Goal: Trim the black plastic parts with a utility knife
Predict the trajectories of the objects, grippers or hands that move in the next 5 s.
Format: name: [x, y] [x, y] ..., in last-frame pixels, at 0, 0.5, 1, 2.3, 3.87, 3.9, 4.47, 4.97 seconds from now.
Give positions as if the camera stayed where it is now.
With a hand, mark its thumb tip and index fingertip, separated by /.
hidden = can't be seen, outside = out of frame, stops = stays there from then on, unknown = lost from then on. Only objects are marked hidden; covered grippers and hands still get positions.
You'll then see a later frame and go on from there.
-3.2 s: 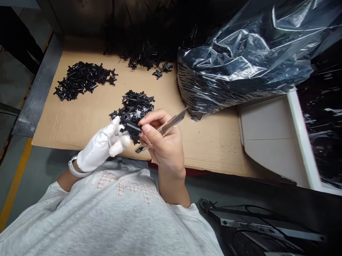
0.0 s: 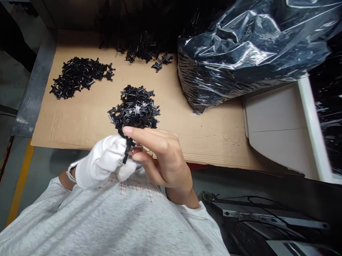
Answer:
metal utility knife: [139, 148] [152, 137] [155, 128] [146, 122] [128, 149] [128, 150] [128, 150] [122, 151]
small black plastic part: hidden hidden [128, 136] [121, 118] [122, 145] [122, 145] [118, 148] [116, 149]
right hand: [130, 155]/[118, 133] [140, 144]/[128, 118] [137, 131]/[139, 141] [125, 120]/[124, 118] [126, 151]/[118, 153] [126, 151]/[117, 154] [120, 158]/[120, 148] [119, 154]/[120, 157]

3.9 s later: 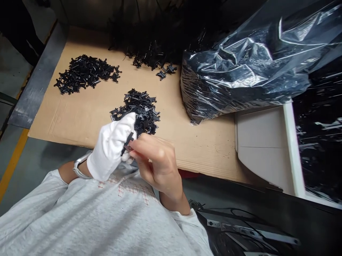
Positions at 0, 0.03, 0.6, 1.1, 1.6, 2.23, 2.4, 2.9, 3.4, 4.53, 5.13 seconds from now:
metal utility knife: [131, 149] [131, 149] [132, 149] [127, 150] [124, 148] [125, 146] [129, 146] [125, 145] [125, 139] [155, 123] [141, 133]
small black plastic part: [127, 144] [127, 144] [123, 146] [121, 147] [119, 144] [120, 144] [121, 141] [120, 141] [119, 138] [128, 132] [126, 134]
left hand: [146, 113]/[127, 145] [146, 113]/[127, 145] [139, 120]/[118, 149] [128, 112]/[114, 151] [128, 111]/[110, 146] [122, 106]/[111, 146] [130, 108]/[114, 146] [124, 110]/[110, 144] [133, 117]/[128, 138] [129, 114]/[125, 135] [125, 118]/[122, 138]
right hand: [129, 150]/[121, 151] [129, 150]/[121, 152] [124, 156]/[125, 147] [123, 152]/[123, 155] [121, 148]/[121, 151] [121, 149]/[120, 150] [125, 150]/[122, 149] [123, 146]/[122, 149] [123, 144]/[121, 142] [127, 124]/[137, 132] [136, 136]/[129, 124]

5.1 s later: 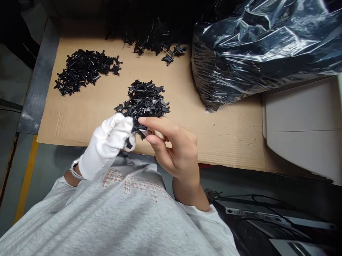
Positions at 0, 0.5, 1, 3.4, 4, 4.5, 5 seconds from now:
metal utility knife: [151, 133] [163, 129] [159, 104] [156, 147] [156, 143] [165, 137] [178, 125]
small black plastic part: hidden hidden hidden hidden [146, 140] [137, 131] [141, 130]
left hand: [131, 118]/[129, 140] [140, 118]/[130, 138] [79, 93]/[76, 92] unknown
right hand: [145, 137]/[136, 124] [145, 128]/[138, 119] [143, 102]/[150, 111] [148, 149]/[138, 121] [149, 149]/[141, 122] [153, 144]/[142, 120] [149, 127]/[153, 135]

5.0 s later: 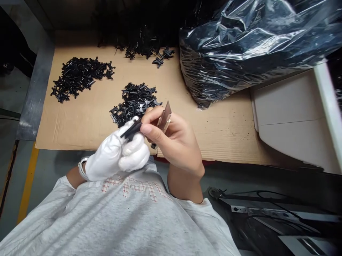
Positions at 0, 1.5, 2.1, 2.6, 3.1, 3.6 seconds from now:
metal utility knife: [163, 122] [148, 141] [153, 115] [154, 104] [166, 107] [161, 116]
small black plastic part: [131, 129] [127, 139] hidden hidden hidden hidden
left hand: [140, 117]/[123, 152] [119, 127]/[124, 146] [116, 118]/[118, 124] [85, 101]/[82, 104] [78, 100]/[80, 102] [94, 115]/[91, 109]
right hand: [136, 125]/[143, 134] [140, 141]/[126, 127] [135, 114]/[141, 123] [139, 103]/[146, 111] [150, 104]/[153, 110] [143, 113]/[142, 116]

